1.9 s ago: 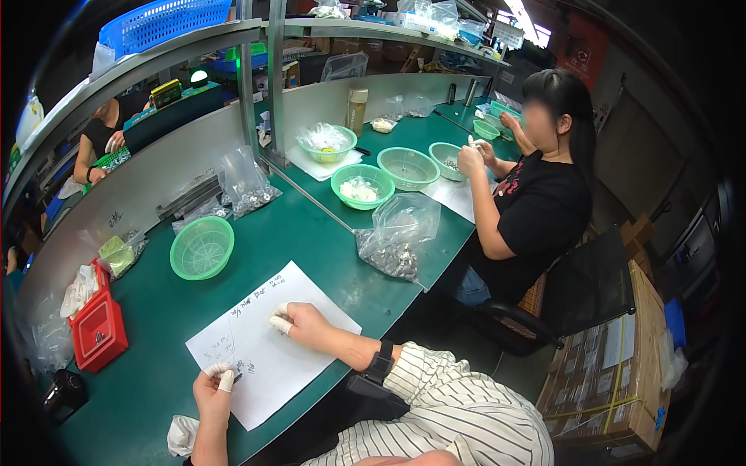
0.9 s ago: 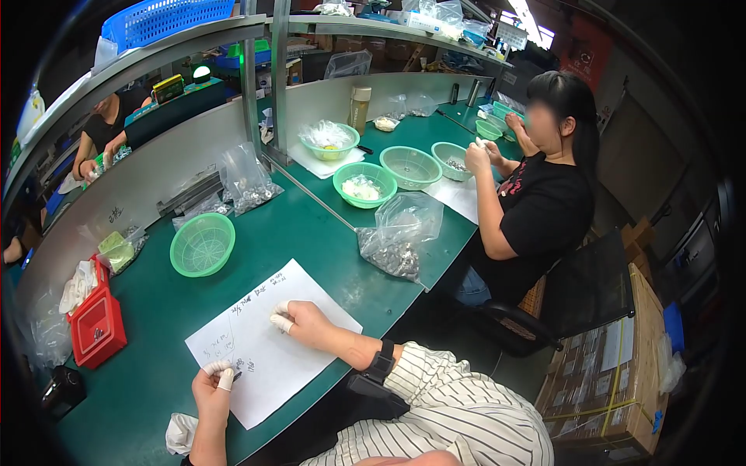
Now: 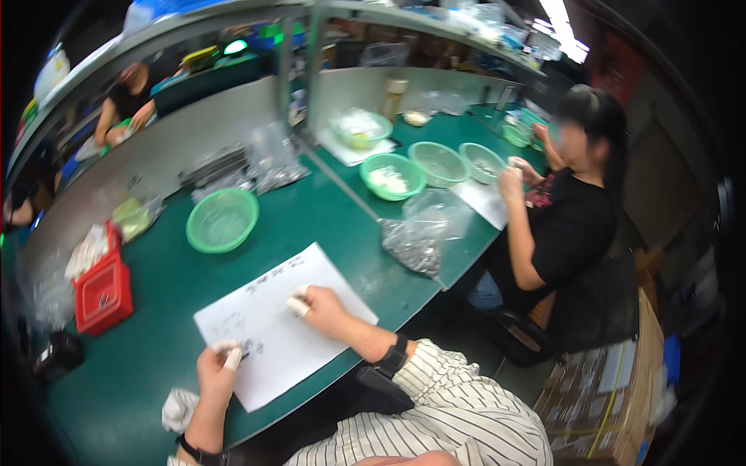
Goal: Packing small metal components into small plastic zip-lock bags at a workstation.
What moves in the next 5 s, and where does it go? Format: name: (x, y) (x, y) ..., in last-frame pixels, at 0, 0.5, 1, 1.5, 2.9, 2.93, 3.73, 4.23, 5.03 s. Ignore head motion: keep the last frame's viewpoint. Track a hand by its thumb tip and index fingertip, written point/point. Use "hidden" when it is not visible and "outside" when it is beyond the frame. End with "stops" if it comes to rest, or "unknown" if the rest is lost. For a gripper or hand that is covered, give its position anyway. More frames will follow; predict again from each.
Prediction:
left hand: (238, 352)/(236, 347) (249, 353)/(246, 348) (242, 353)/(240, 346) (239, 351)/(237, 345) (249, 352)/(248, 344) (249, 352)/(248, 344) (241, 347)/(240, 339) (251, 331)/(251, 328) (279, 347)/(276, 338)
right hand: (288, 303)/(289, 302) (302, 303)/(301, 304) (294, 302)/(295, 301) (291, 302)/(292, 301) (303, 298)/(302, 298) (303, 298)/(302, 297) (292, 299)/(295, 296) (294, 297)/(295, 296) (301, 300)/(301, 297)

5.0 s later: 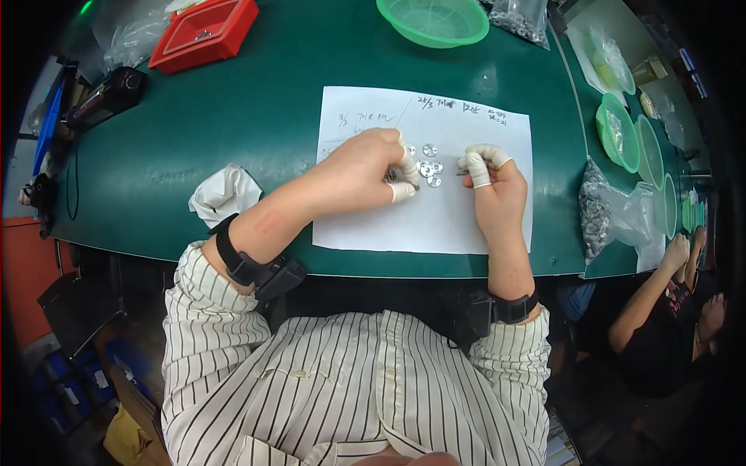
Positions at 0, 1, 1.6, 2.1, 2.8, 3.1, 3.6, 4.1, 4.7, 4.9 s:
small metal pick: (462, 174) (427, 195) hidden hidden (426, 191) (427, 194) hidden hidden hidden (426, 189)
small silver metal disc: (416, 167) (417, 190) (419, 191) (415, 196) (416, 196) (416, 196) (411, 196) (414, 195) stops
right hand: (467, 156)/(467, 152) (433, 180)/(433, 175) (432, 184)/(434, 182) (427, 181)/(430, 183) (438, 180)/(437, 175) (434, 179)/(433, 175) (419, 183)/(421, 179) (424, 183)/(428, 180) (420, 180)/(424, 178) (431, 180)/(430, 177)

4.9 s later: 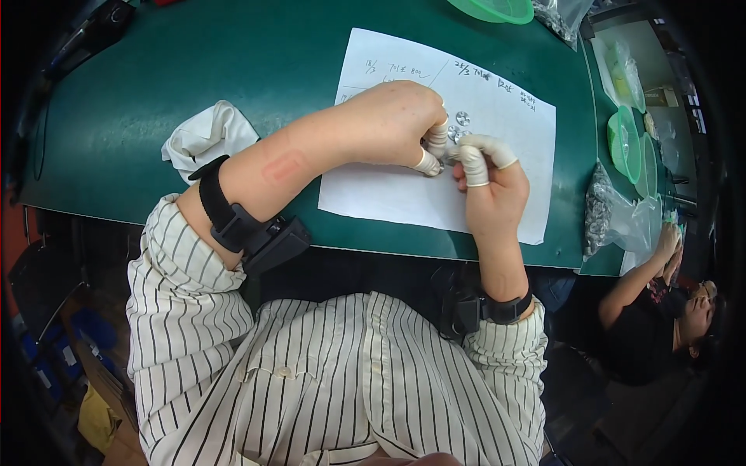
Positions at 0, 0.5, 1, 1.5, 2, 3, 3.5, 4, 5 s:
small silver metal disc: hidden hidden hidden hidden hidden hidden (439, 116) (424, 139) (432, 158)
left hand: (428, 167)/(422, 147) (427, 159)/(426, 145) (427, 160)/(428, 144) (424, 162)/(421, 144) (421, 158)/(415, 136) (429, 161)/(422, 144) (405, 110)/(411, 95) (418, 139)/(421, 124) (416, 150)/(417, 137)
right hand: (458, 150)/(456, 147) (465, 147)/(463, 137) (460, 150)/(459, 142) (451, 149)/(452, 142) (445, 145)/(447, 142) (451, 147)/(452, 140) (473, 136)/(470, 129) (464, 142)/(463, 130) (449, 156)/(449, 149)

